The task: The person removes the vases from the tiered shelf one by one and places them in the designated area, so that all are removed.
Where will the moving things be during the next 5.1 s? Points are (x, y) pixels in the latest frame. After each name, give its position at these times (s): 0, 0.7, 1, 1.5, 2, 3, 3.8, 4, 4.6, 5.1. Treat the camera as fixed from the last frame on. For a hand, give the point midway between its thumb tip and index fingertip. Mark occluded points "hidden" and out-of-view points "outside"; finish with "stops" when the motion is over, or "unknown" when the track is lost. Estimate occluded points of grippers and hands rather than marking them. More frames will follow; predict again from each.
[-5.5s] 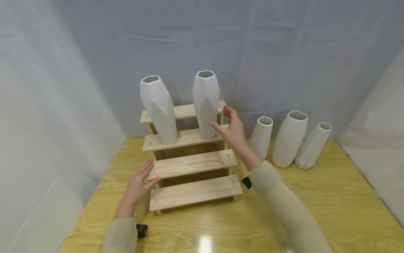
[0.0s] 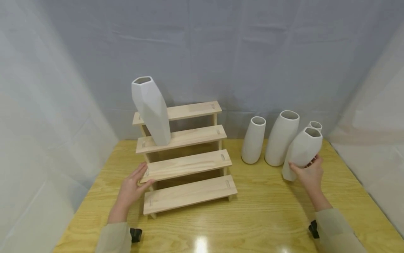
right hand: (293, 156) (295, 158) (294, 159) (296, 161) (296, 160) (300, 169) (263, 157) (249, 152) (212, 138) (185, 130)

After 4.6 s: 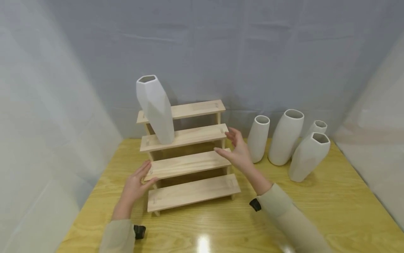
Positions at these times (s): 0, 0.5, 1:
right hand: (216, 137) (189, 129) (166, 119)

